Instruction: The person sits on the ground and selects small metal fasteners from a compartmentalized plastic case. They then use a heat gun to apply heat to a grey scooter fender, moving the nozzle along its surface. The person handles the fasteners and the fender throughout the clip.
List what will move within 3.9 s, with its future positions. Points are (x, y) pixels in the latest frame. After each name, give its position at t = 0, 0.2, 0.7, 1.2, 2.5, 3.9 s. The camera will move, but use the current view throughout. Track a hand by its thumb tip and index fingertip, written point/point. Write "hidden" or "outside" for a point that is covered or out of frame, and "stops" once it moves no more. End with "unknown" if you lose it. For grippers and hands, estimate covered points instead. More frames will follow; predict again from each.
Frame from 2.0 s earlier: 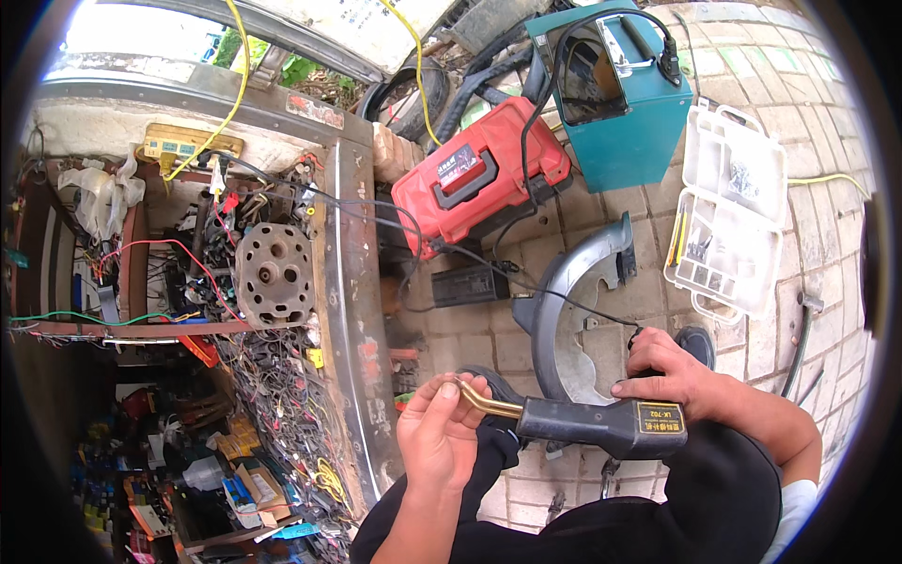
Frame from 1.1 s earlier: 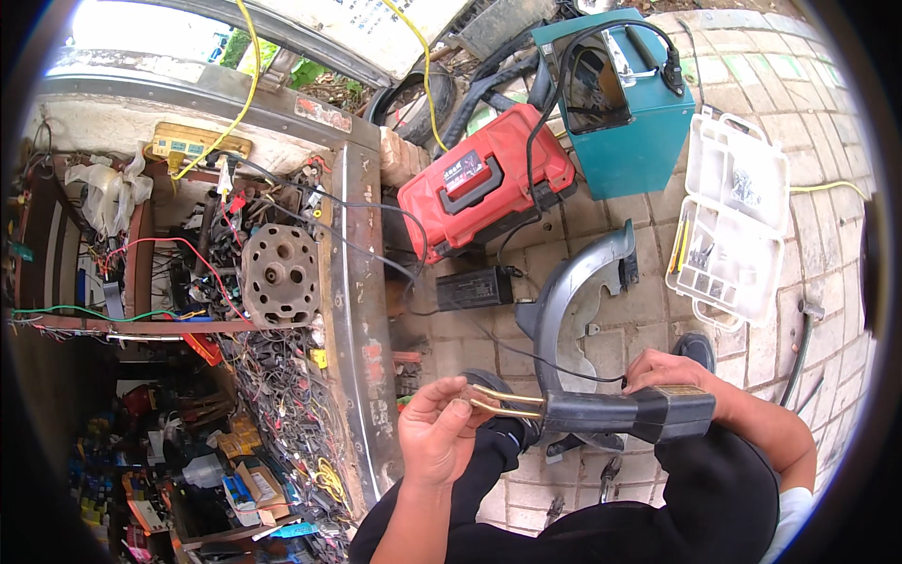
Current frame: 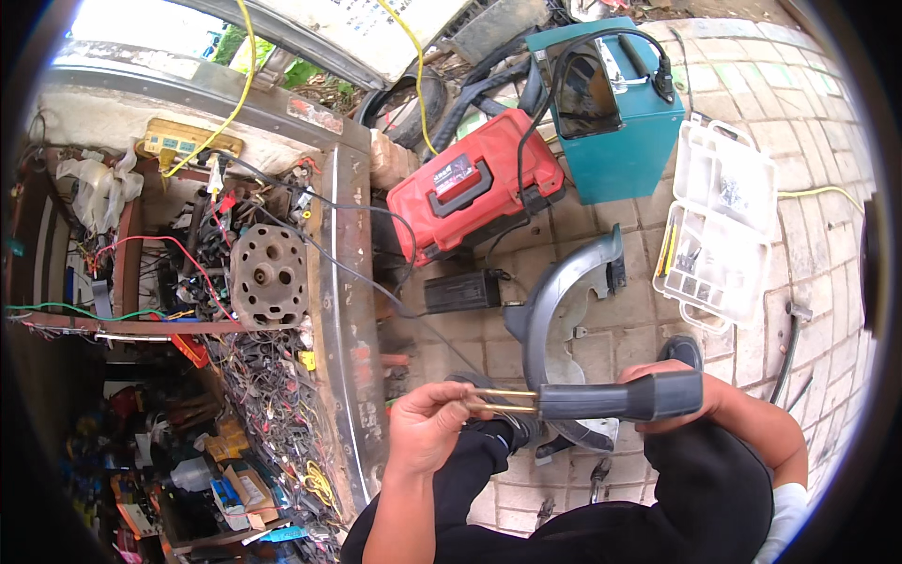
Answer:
black heat gun with brass prongs: (620, 400) (602, 405) (672, 295) (656, 327) (559, 313) (566, 314)
left hand: (458, 408)/(463, 381) (466, 381)/(469, 361) (523, 367)/(515, 353) (601, 411)/(591, 386) (560, 346)/(547, 325) (575, 341)/(569, 330)
right hand: (639, 434)/(618, 404) (627, 424)/(607, 392) (658, 345)/(649, 316) (632, 368)/(634, 356) (573, 292)/(563, 307) (573, 290)/(567, 308)

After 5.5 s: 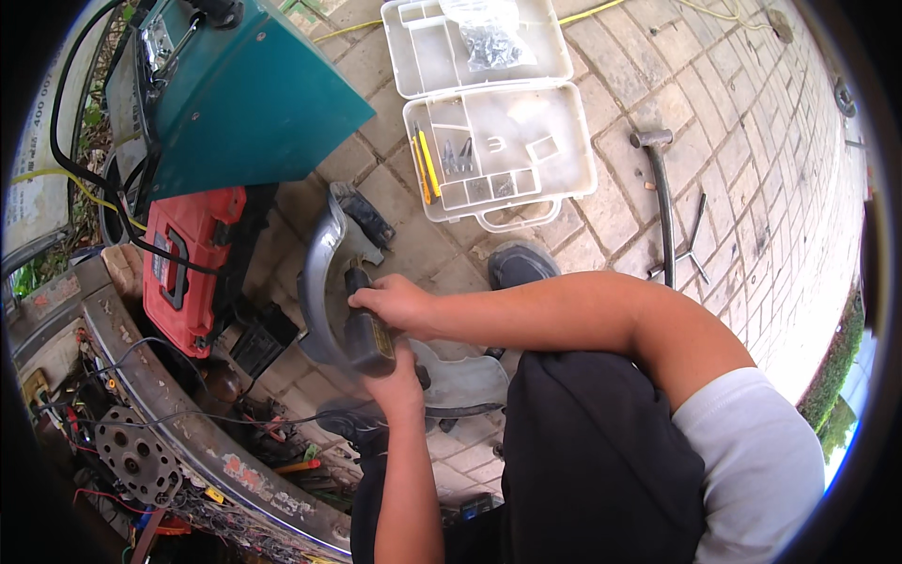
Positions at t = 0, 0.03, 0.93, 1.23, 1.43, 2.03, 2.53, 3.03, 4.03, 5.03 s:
right hand: (349, 297)/(353, 308) (349, 297)/(353, 308) (349, 297)/(351, 307) (349, 297)/(353, 308) (348, 296)/(353, 307) (345, 299)/(352, 310) (341, 299)/(350, 311) (341, 300)/(350, 309) (340, 299)/(349, 308) (409, 284)/(395, 265)

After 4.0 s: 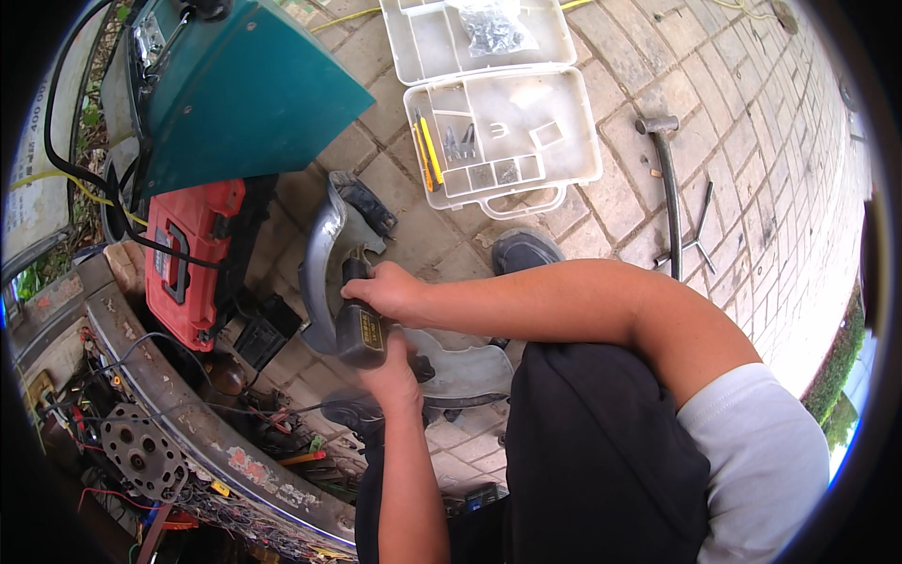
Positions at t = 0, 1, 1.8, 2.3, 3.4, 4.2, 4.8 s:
black heat gun with brass prongs: (361, 320) (364, 318) (366, 318) (366, 319) (345, 460) (440, 382) (426, 457)
left hand: (397, 328)/(379, 320) (400, 332)/(383, 321) (402, 332)/(383, 319) (402, 333)/(380, 320) (383, 475)/(350, 459) (465, 421)/(408, 380) (442, 484)/(404, 457)
right hand: (342, 290)/(351, 298) (413, 273)/(398, 254) (402, 271)/(379, 247) (400, 274)/(381, 248) (407, 285)/(384, 257) (470, 292)/(465, 272) (416, 240)/(387, 223)

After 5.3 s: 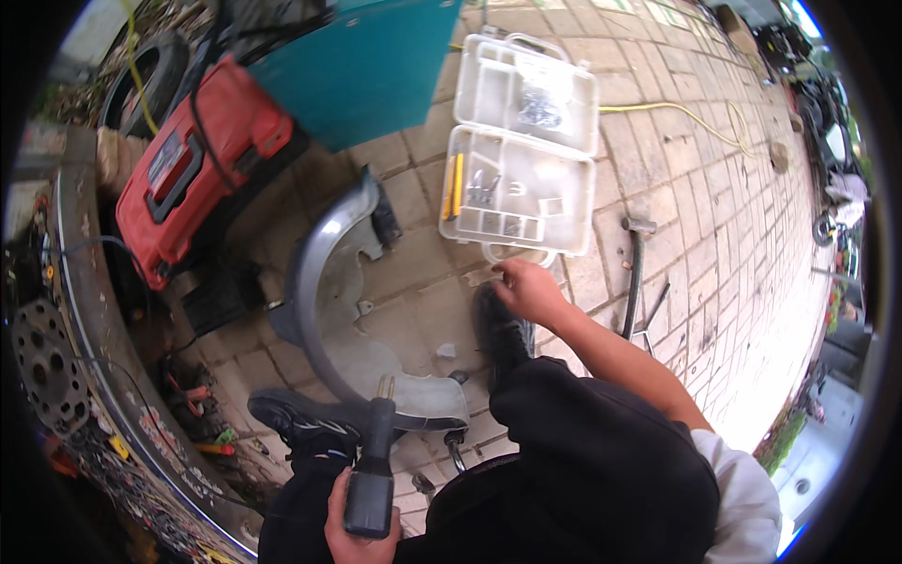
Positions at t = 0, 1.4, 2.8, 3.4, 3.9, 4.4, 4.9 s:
black heat gun with brass prongs: (372, 479) (374, 462) (375, 458) (373, 457) (372, 457) (371, 454) (374, 449)
left hand: (394, 510)/(350, 473) (401, 495)/(371, 478) (401, 491)/(374, 476) (395, 489)/(376, 483) (394, 490)/(374, 482) (391, 487)/(371, 479) (394, 483)/(370, 469)
right hand: (497, 283)/(498, 272) (522, 232)/(523, 231) (525, 232)/(524, 229) (526, 231)/(526, 229) (521, 234)/(526, 228) (519, 239)/(522, 233) (522, 242)/(524, 238)

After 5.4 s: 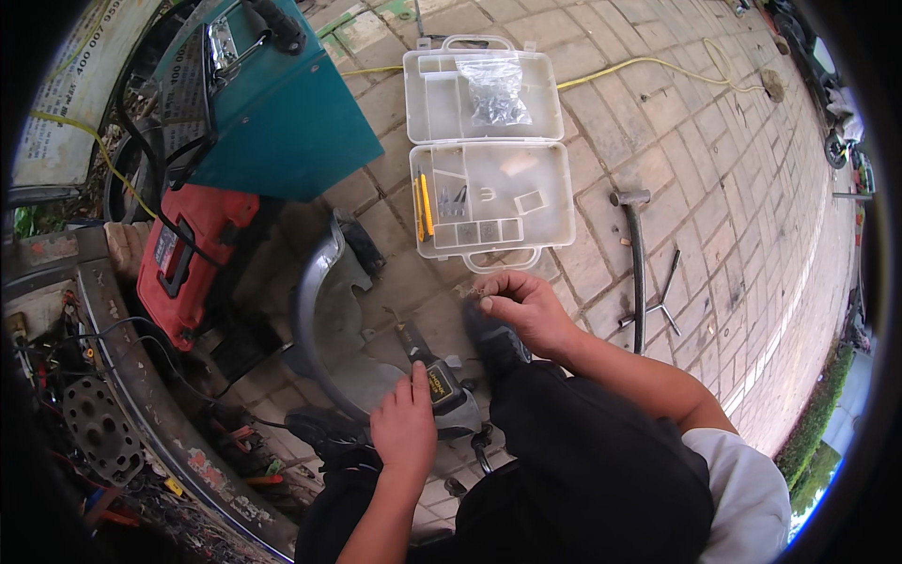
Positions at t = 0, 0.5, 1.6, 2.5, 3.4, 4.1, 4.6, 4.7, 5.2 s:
small bunch of metal staples: (475, 293) (461, 337) (466, 383) (466, 386) (460, 380) (461, 384) (464, 394) (462, 393) (450, 380)
left hand: (420, 405)/(417, 364) (424, 408)/(427, 378) (457, 392)/(457, 373) (452, 397)/(448, 388) (439, 384)/(440, 371) (442, 387)/(440, 373) (445, 394)/(449, 382) (445, 392)/(451, 378) (433, 380)/(435, 368)
right hand: (482, 303)/(481, 298) (478, 347)/(477, 341) (483, 388)/(480, 381) (489, 383)/(481, 375) (479, 379)/(473, 373) (478, 384)/(464, 372) (481, 390)/(470, 386) (482, 387)/(469, 387) (468, 379)/(457, 370)

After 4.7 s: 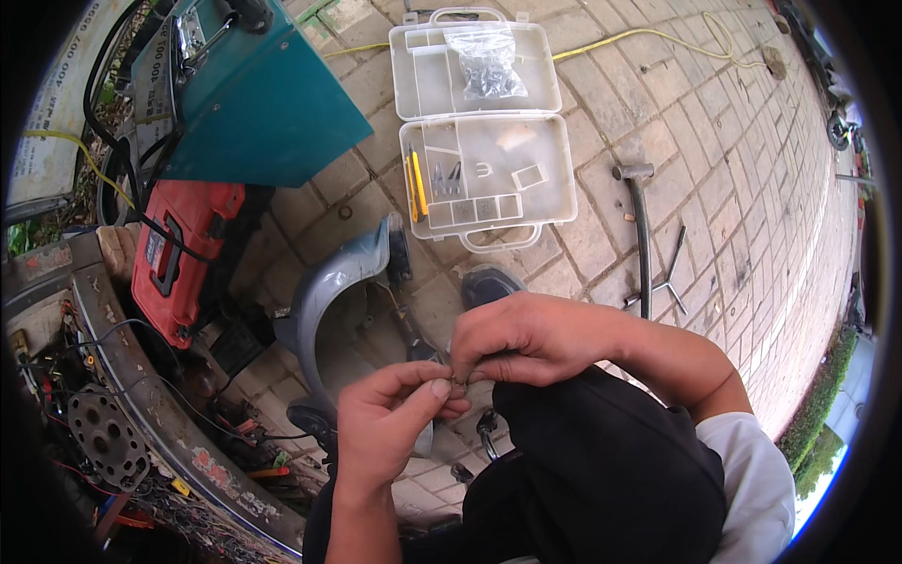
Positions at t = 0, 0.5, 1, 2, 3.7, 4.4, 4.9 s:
black heat gun with brass prongs: (423, 354) (423, 354) (423, 354) (423, 354) (423, 354) (404, 364) outside
small bunch of metal staples: (459, 385) (446, 372) (436, 364) (428, 359) hidden hidden hidden
left hand: (441, 384)/(447, 368) (427, 372)/(429, 358) (425, 366)/(425, 356) (414, 355)/(423, 346) (398, 375)/(396, 368) (435, 368)/(433, 361) (300, 387)/(301, 366)
right hand: (480, 378)/(466, 378) (465, 370)/(452, 361) (461, 366)/(449, 362) (458, 360)/(434, 354) (452, 333)/(451, 322) (446, 363)/(437, 355) (426, 448)/(368, 395)

